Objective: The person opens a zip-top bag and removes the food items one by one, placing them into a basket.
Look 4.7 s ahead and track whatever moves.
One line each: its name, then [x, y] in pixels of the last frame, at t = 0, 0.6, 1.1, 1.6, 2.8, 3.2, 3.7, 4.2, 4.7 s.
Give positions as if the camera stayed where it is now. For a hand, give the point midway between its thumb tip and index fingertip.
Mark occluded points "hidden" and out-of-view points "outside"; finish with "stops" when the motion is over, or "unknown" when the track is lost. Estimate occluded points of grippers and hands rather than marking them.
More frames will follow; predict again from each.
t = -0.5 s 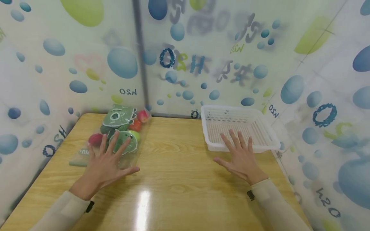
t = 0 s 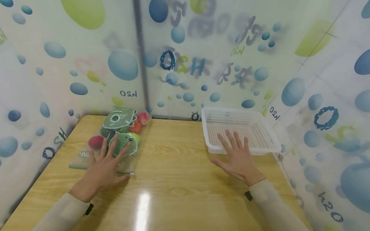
clear zip-top bag with green dinosaur print: [114, 138] [117, 138] [128, 140] [145, 142] [152, 142] [151, 142] [151, 142] [154, 141] [155, 141]
small round red fruit: [96, 142] [99, 143] [109, 150] [126, 156] [135, 156] [135, 156] [134, 156] [137, 156] [138, 156]
left hand: [128, 160] [131, 155] [143, 155] [159, 158] [170, 161] [169, 160] [167, 160] [162, 160] [161, 161]
right hand: [212, 147] [202, 148] [185, 153] [168, 156] [171, 161] [172, 160] [171, 161] [177, 157] [173, 157]

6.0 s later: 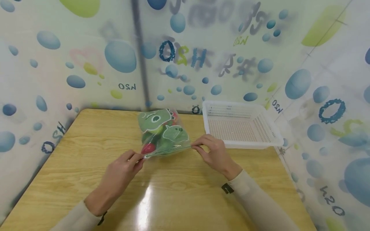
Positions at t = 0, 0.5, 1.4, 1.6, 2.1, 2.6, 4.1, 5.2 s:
clear zip-top bag with green dinosaur print: [162, 135] [163, 134] [162, 137] [163, 138] [163, 140] [163, 139] [151, 143] [150, 145]
small round red fruit: [149, 150] [152, 150] hidden hidden hidden hidden [171, 158] [169, 155]
long green pepper: hidden hidden hidden hidden hidden [174, 155] [169, 148] [163, 146]
left hand: [141, 159] [133, 162] [160, 158] [164, 156] [169, 148] [167, 139] [150, 143] [159, 137]
right hand: [190, 147] [195, 146] [192, 148] [193, 149] [194, 152] [183, 153] [173, 146] [175, 145]

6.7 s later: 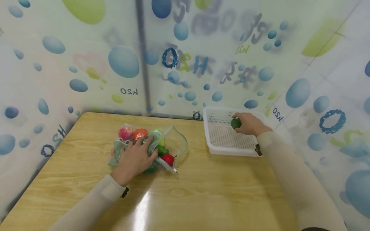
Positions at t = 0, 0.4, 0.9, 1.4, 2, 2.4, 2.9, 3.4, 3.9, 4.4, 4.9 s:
dark green avocado: [237, 123] [241, 127] [244, 133] stops
small round red fruit: [168, 160] [168, 160] [168, 160] [168, 160] [168, 160] [168, 160] [170, 160] [170, 160] [171, 160] [174, 158] [182, 149]
right hand: [232, 124] [237, 128] [236, 129] [226, 123] [200, 132] [176, 147] [163, 161] [164, 162] [164, 162] [167, 160] [175, 151]

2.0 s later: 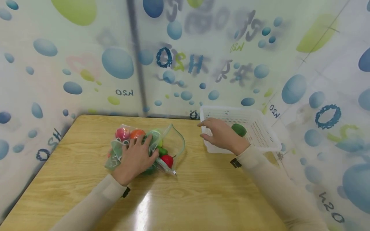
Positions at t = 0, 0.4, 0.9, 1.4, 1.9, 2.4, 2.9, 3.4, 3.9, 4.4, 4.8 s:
small round red fruit: [166, 161] [166, 161] [166, 161] [166, 161] [167, 161] [170, 158] [177, 149] [199, 129] [218, 118] [226, 120] [226, 125]
right hand: [197, 131] [173, 147] [160, 162] [161, 163] [161, 163] [164, 160] [172, 151] [193, 131] [213, 119] [221, 121] [221, 123]

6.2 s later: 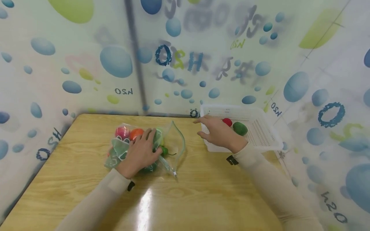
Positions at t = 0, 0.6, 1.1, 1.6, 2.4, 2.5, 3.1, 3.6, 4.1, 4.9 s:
long green pepper: [164, 151] [164, 151] [163, 150] [162, 149] [162, 148] [163, 148] [175, 146] [199, 131] [238, 120] [252, 131]
left hand: [154, 138] [153, 137] [152, 136] [149, 139] [145, 143] [145, 143] [145, 143] [143, 144] [140, 149] [138, 151]
right hand: [193, 129] [168, 144] [161, 149] [158, 150] [164, 149] [166, 149] [181, 145] [204, 132] [242, 122] [256, 133]

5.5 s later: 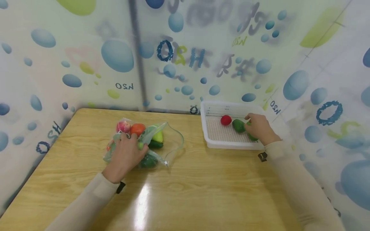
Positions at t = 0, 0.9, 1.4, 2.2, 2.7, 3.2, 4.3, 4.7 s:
light green apple: [141, 146] [141, 146] [150, 145] [152, 146] [153, 145] [155, 144] [171, 132] [184, 126]
left hand: [138, 145] [135, 146] [137, 143] [140, 141] [140, 142] [140, 142] [145, 137] [145, 137]
right hand: [242, 123] [179, 138] [150, 144] [145, 145] [145, 147] [151, 146] [169, 134] [183, 128]

